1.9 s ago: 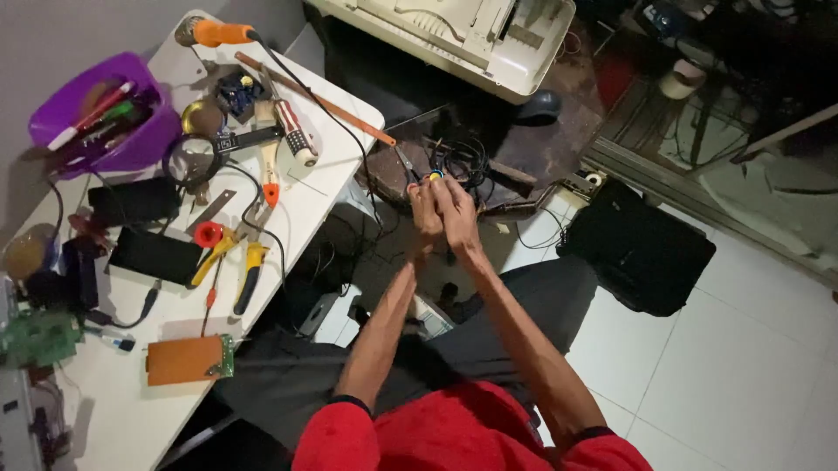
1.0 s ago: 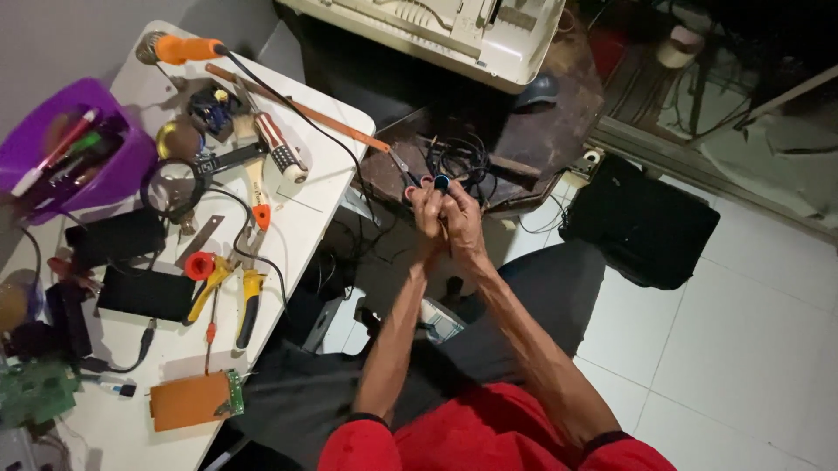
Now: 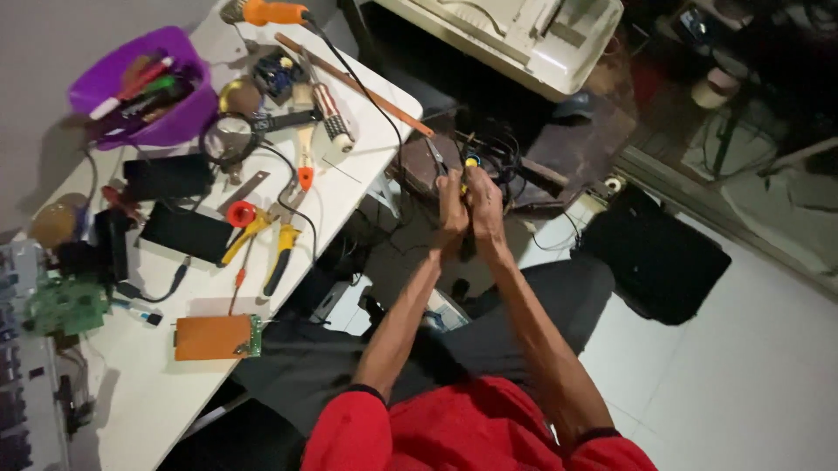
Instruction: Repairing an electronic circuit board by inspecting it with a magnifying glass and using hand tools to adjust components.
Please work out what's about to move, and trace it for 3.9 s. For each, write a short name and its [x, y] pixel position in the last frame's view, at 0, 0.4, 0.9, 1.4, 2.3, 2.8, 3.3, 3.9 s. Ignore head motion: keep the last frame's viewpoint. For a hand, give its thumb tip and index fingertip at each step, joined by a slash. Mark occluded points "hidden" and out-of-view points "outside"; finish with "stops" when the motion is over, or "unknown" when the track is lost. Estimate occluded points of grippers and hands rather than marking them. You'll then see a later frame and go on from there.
blue desoldering pump: [467, 177] [460, 176] [464, 175] [478, 169] [446, 186] [458, 184] [449, 187] [192, 341]
left hand: [466, 183]/[452, 160] [440, 161]/[446, 157] [463, 179]/[451, 154] [473, 176]/[482, 175] [473, 177]/[478, 183] [509, 165]/[508, 174] [444, 188]/[450, 181] [230, 342]/[214, 325]
right hand: [474, 175]/[463, 170] [465, 168]/[458, 171] [468, 168]/[453, 163] [461, 180]/[461, 166] [446, 194]/[444, 179] [455, 194]/[452, 177] [461, 193]/[460, 175] [345, 281]/[344, 276]

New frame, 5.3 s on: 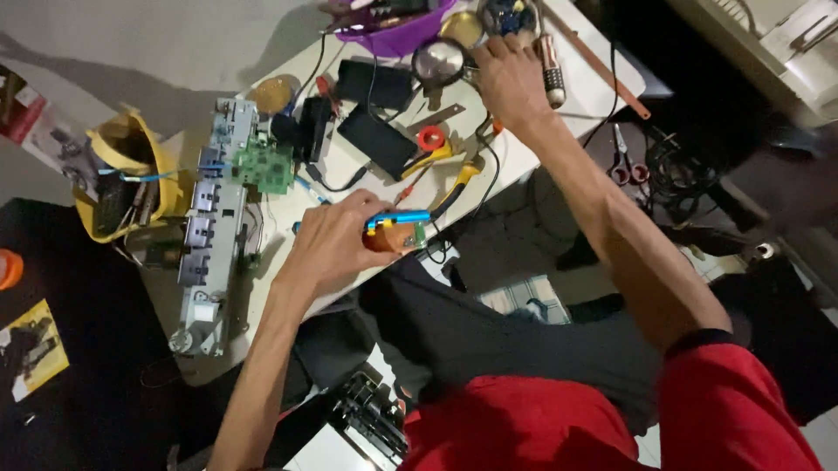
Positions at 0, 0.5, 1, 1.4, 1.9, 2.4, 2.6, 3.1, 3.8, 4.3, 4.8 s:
blue desoldering pump: [372, 222] [383, 212] [389, 203] [406, 202] [412, 203] stops
black magnifying glass: [461, 63] [470, 42] [531, 150] [517, 282] [524, 297] [529, 287] stops
copper-colored circuit board: [393, 235] [403, 226] [413, 217] [428, 217] [434, 221] stops
left hand: [390, 259]/[388, 213] [403, 245]/[402, 197] [412, 242]/[399, 194] [427, 236]/[421, 187] [430, 236]/[429, 183] [430, 236]/[432, 184] [427, 238]/[430, 183] [428, 235]/[430, 186] [426, 230]/[430, 186] [427, 234]/[431, 185] [428, 239]/[430, 186]
right hand: [483, 71]/[480, 49] [486, 54]/[485, 60] [542, 170]/[552, 140] [543, 296]/[543, 276] [548, 309]/[549, 286] [551, 298]/[557, 276] stops

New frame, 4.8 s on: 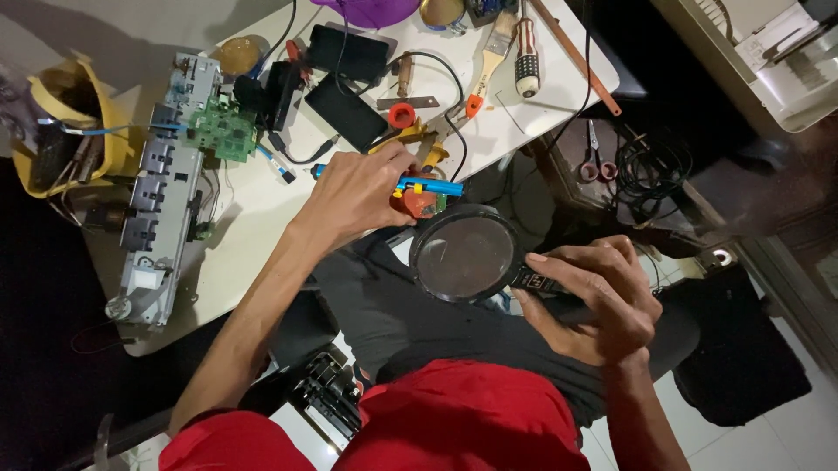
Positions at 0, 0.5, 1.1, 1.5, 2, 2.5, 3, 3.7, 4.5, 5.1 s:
blue desoldering pump: [397, 182] [396, 181] [395, 183] [395, 184] [394, 184] [394, 184] [394, 185] [385, 189] [340, 199] [353, 186]
black magnifying glass: [500, 268] [499, 267] [495, 267] [495, 267] [496, 268] [494, 270] [493, 273] [510, 246] [457, 74] [456, 77]
copper-colored circuit board: [415, 203] [414, 202] [412, 204] [411, 205] [411, 206] [411, 206] [412, 207] [405, 212] [362, 220] [362, 228]
left hand: [406, 217]/[412, 162] [403, 215]/[409, 164] [399, 211]/[405, 165] [401, 217]/[404, 167] [403, 218]/[405, 169] [400, 220]/[404, 166] [398, 217]/[404, 166] [397, 233]/[394, 176] [363, 251]/[351, 194] [374, 237]/[353, 219]
right hand: [525, 283]/[535, 262] [520, 282]/[532, 263] [519, 282]/[528, 261] [519, 283]/[527, 261] [520, 283]/[529, 262] [519, 283]/[526, 265] [518, 288]/[524, 268] [530, 254]/[539, 232] [463, 94]/[470, 68] [402, 225]/[403, 178]

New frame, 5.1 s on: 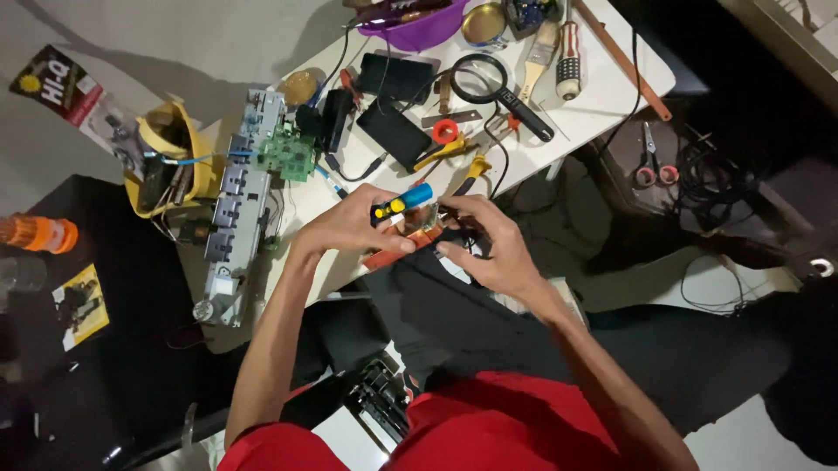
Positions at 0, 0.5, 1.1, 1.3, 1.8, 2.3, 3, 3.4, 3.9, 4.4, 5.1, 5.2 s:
blue desoldering pump: [394, 205] [395, 188] [394, 188] [401, 191] [409, 196] [407, 201] [338, 229] [341, 223] [314, 231] [352, 210] [385, 223] [385, 222]
copper-colored circuit board: [403, 245] [393, 232] [387, 233] [390, 235] [393, 241] [392, 246] [399, 232] [402, 226] [404, 224] [401, 226] [408, 239] [407, 238]
left hand: [415, 253]/[395, 236] [384, 199]/[385, 210] [381, 204]/[382, 211] [384, 207]/[387, 214] [392, 207]/[398, 214] [387, 206]/[403, 218] [381, 223]/[360, 226] [379, 214]/[361, 222] [344, 210]/[336, 196] [392, 230]/[380, 198] [384, 252]/[404, 209] [384, 253]/[405, 211]
right hand: [441, 241]/[441, 196] [438, 230]/[441, 201] [445, 221]/[438, 215] [454, 215]/[445, 208] [415, 255]/[411, 216] [411, 262]/[412, 219] [410, 265]/[420, 216] [411, 253]/[423, 206] [409, 248]/[429, 212] [407, 248]/[421, 211] [424, 272]/[445, 234] [442, 254]/[445, 237]

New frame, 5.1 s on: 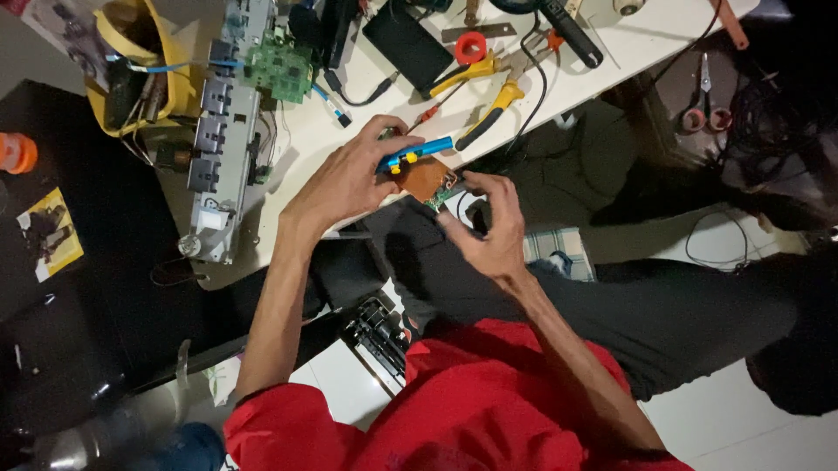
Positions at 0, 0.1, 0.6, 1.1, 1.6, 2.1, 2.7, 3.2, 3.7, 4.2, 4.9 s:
blue desoldering pump: [399, 157] [400, 156] [399, 157] [400, 152] [366, 117] [383, 102] [391, 124] [389, 109] [390, 97] [397, 100] [403, 107]
orange soldering iron: hidden hidden hidden hidden hidden hidden outside [669, 1] [651, 170] [515, 216] [495, 216]
left hand: [396, 191]/[422, 143] [396, 192]/[423, 146] [394, 192]/[422, 145] [402, 197]/[419, 141] [361, 116]/[376, 77] [366, 95]/[388, 82] [371, 102]/[397, 93] [369, 93]/[392, 78] [365, 82]/[399, 69] [371, 82]/[403, 70] [379, 92]/[411, 77]
right hand: [438, 216]/[465, 176] [459, 198]/[464, 179] [448, 187]/[458, 173] [455, 184]/[463, 170] [606, 271]/[586, 277] outside outside outside [682, 178]/[662, 156] [534, 209]/[512, 213] [508, 207]/[491, 212]

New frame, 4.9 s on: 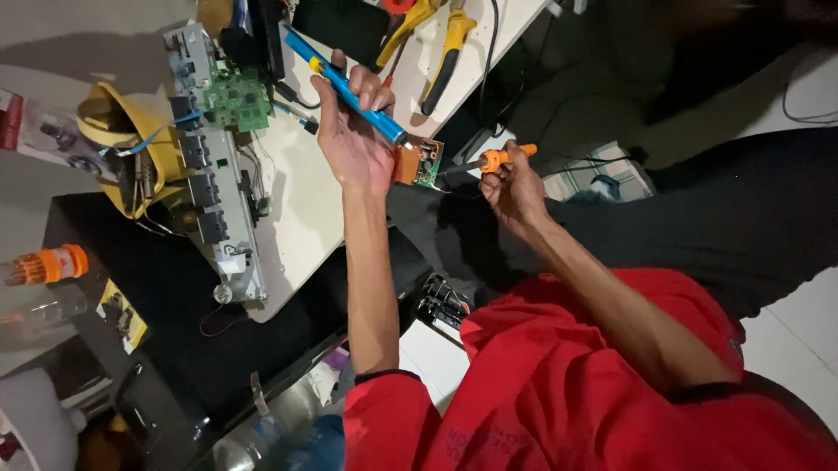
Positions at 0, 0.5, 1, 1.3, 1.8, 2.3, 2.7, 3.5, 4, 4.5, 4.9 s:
orange soldering iron: [496, 160] [492, 164] [491, 166] [488, 168] [486, 171] [486, 172] [485, 173] [498, 166] [494, 164] [489, 168] [478, 176]
right hand: [512, 144]/[498, 156] [507, 148]/[485, 160] [505, 151]/[491, 156] [501, 154]/[488, 158] [497, 156]/[486, 168] [496, 158]/[484, 170] [496, 158]/[485, 170] [515, 150]/[493, 165] [508, 149]/[488, 161] [501, 152]/[485, 165] [487, 162]/[478, 176]

